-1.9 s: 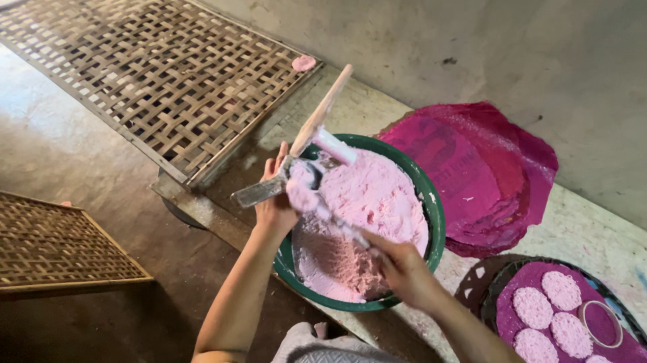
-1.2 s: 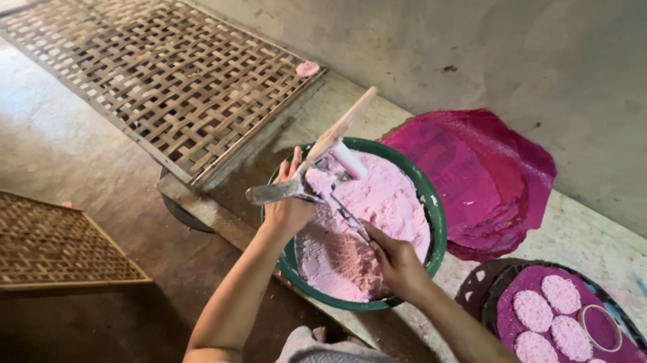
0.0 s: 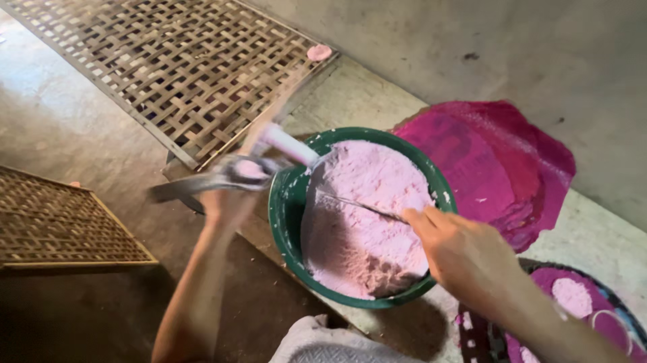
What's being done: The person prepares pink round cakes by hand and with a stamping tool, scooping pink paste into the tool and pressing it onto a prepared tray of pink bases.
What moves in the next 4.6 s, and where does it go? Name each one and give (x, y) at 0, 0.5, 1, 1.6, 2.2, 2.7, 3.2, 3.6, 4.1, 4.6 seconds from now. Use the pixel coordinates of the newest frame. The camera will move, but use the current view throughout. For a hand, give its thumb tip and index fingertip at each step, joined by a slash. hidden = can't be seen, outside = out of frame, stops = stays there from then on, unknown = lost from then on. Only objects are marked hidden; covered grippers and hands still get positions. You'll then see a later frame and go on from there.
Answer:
metal hand press with brass nozzle: (248, 171) (438, 272) outside outside outside outside outside (602, 332) (584, 324) (566, 305)
knife with wooden handle: (372, 209) (330, 232) stops
round black tray with purple liner: (571, 323) (571, 323) (571, 323) outside (533, 357) (546, 347) (618, 340) stops
left hand: (268, 179)/(264, 170) (413, 300)/(433, 279) outside outside (459, 286)/(455, 276) (469, 311)/(466, 293) (571, 245)/(638, 253) (543, 241)/(561, 237) (516, 235)/(529, 238) (517, 217)/(529, 222)
right hand: (432, 245)/(405, 215) (586, 260)/(521, 206) outside outside outside outside outside outside (631, 347)/outside (602, 334)/outside

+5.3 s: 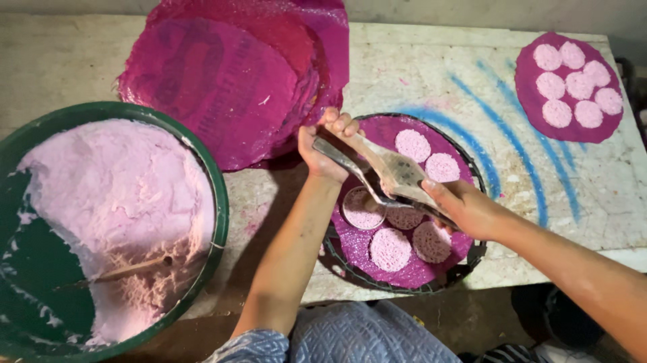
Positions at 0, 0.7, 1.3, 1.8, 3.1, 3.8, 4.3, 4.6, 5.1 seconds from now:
metal hand press with brass nozzle: (392, 177) (480, 188) (485, 183) (365, 140) (357, 128) (365, 128) (448, 129) (533, 198) (544, 220)
small ring mold: (364, 208) (363, 210) (348, 161) (348, 170) stops
left hand: (311, 124)/(328, 120) (363, 238)/(358, 180) (353, 186)/(334, 117) (270, 90)/(297, 98) (275, 91)/(295, 100) (318, 115)/(333, 126) (322, 158)/(313, 139) (317, 156)/(317, 151) (312, 194)/(307, 180)
right hand: (424, 185)/(429, 216) (525, 227)/(464, 201) (526, 222)/(467, 205) (403, 136)/(413, 177) (389, 129)/(411, 157) (396, 133)/(392, 144) (474, 156)/(447, 177) (501, 224)/(514, 216) (508, 236)/(502, 240)

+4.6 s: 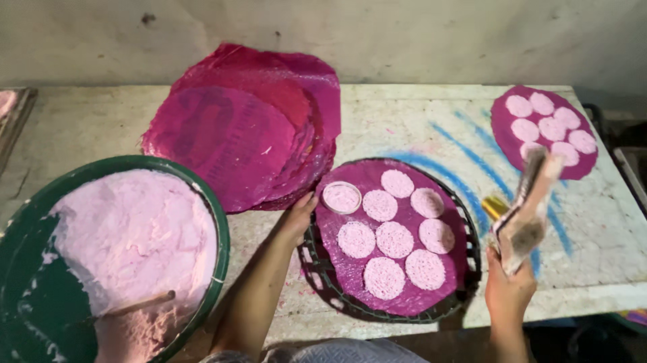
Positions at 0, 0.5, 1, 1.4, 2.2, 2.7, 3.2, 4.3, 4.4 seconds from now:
metal hand press with brass nozzle: (516, 227) (533, 248) (555, 255) (575, 278) (573, 279) (575, 288) (374, 359) outside outside
small ring mold: (342, 198) (342, 198) (347, 258) (347, 258) (349, 234) (350, 218) (345, 224) stops
left hand: (316, 196)/(317, 192) (312, 231)/(307, 218) (329, 274)/(331, 252) (336, 272)/(340, 257) (355, 260)/(333, 207) (358, 226)/(338, 184) (333, 296)/(336, 247) outside/(22, 351) outside
right hand: (490, 252)/(502, 244) (501, 266)/(497, 271) (522, 271)/(534, 269) (531, 288)/(548, 278) (528, 290)/(542, 280) (538, 301)/(534, 298) outside/(422, 318) (69, 278)/(39, 250) (113, 309)/(113, 282)

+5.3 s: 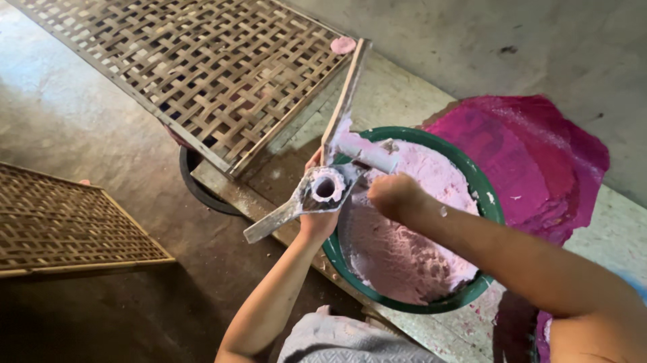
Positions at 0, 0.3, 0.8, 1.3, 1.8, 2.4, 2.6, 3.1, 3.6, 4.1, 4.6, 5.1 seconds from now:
metal hand press with brass nozzle: (326, 185) (324, 179) (368, 200) (367, 209) (365, 201) (360, 199) (366, 196) (351, 188) (364, 201) (348, 158) (356, 150) (525, 293)
knife with wooden handle: hidden hidden (445, 215) (405, 225) (417, 223) (430, 217) (427, 200) (431, 189) (396, 210) (379, 224) (393, 221) (382, 243)
left hand: (347, 183)/(325, 152) (347, 177)/(326, 147) (383, 212)/(384, 181) (374, 223)/(382, 206) (375, 210)/(382, 198) (360, 183)/(372, 177) (368, 195)/(379, 176) (350, 173)/(362, 153) (366, 202)/(375, 174) (360, 161)/(348, 131) (348, 156)/(344, 122) (474, 310)/(490, 292)
right hand: (379, 198)/(383, 202) (398, 246)/(395, 244) (486, 239)/(469, 228) (442, 243)/(430, 226) (457, 251)/(445, 233) (469, 240)/(448, 218) (515, 245)/(487, 218) (514, 236)/(484, 208) (427, 227)/(420, 213) (402, 241)/(396, 216) (406, 245)/(402, 221) outside/(638, 221)

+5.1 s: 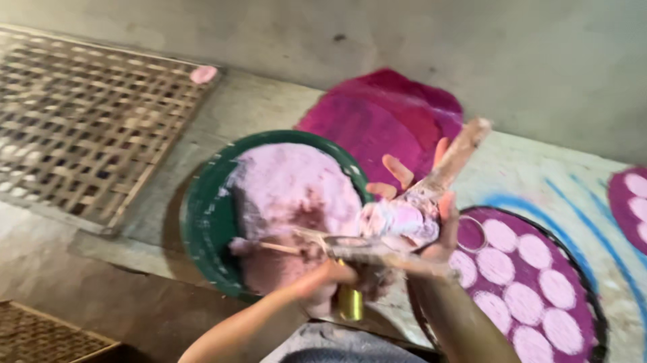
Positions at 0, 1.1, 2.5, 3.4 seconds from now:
metal hand press with brass nozzle: (374, 245) (575, 258) (496, 230) (485, 220)
left hand: (352, 276)/(363, 254) (456, 222)/(448, 204) (425, 177)/(441, 171) (422, 163)/(437, 166)
right hand: (456, 205)/(426, 154) (637, 332)/(576, 275) (544, 246)/(537, 288) (523, 240)/(513, 268)

